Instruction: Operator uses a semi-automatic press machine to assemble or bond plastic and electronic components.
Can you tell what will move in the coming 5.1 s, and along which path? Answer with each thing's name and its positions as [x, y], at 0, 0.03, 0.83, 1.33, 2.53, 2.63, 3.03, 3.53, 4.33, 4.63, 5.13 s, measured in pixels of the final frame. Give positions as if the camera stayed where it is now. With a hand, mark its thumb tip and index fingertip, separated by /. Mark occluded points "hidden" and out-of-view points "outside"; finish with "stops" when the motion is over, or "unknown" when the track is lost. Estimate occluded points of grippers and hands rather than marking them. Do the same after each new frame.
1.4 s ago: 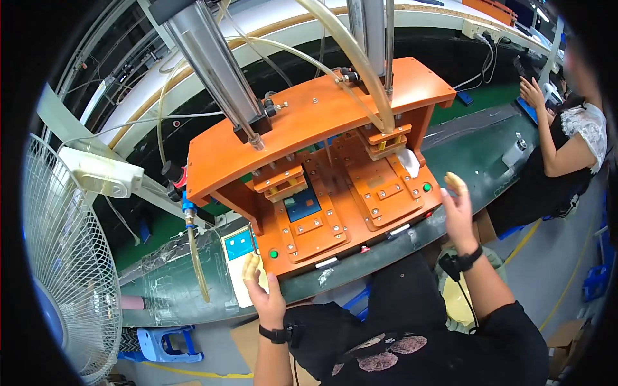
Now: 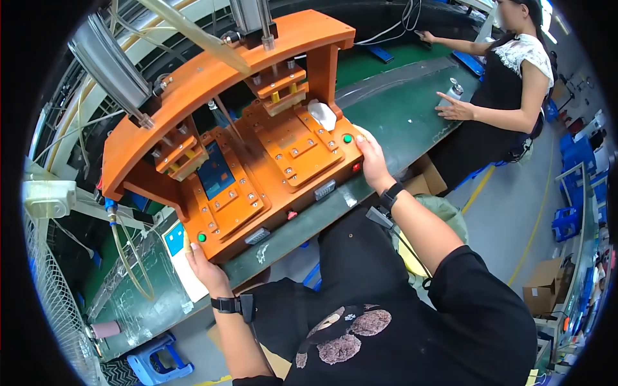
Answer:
left hand: [192, 245]/[190, 232] [192, 244]/[190, 231] [312, 295]/[310, 279] [335, 289]/[332, 280] [331, 311]/[320, 283] [347, 304]/[338, 267] [348, 298]/[342, 266] [357, 298]/[344, 265] [199, 254]/[186, 239] [194, 239]/[185, 225] [198, 241]/[192, 227]
right hand: [359, 138]/[350, 127] [360, 138]/[351, 127] [320, 296]/[287, 264] [313, 333]/[286, 311] [318, 289]/[319, 283] [304, 301]/[301, 293] [296, 303]/[292, 296] [293, 308]/[288, 302] [350, 141]/[357, 127] [337, 137]/[335, 124] [359, 133]/[352, 124]

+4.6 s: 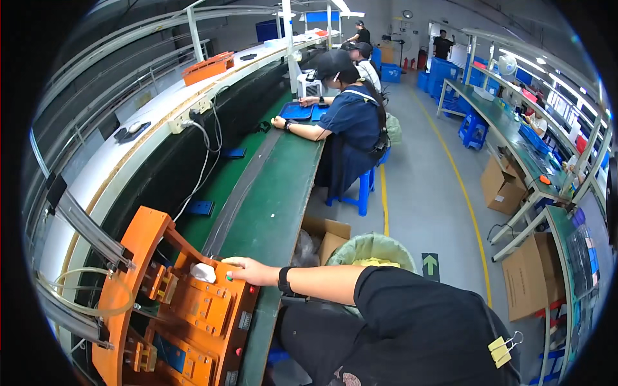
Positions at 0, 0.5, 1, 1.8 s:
right hand: [227, 274]/[221, 264] [239, 260]/[232, 254] stops

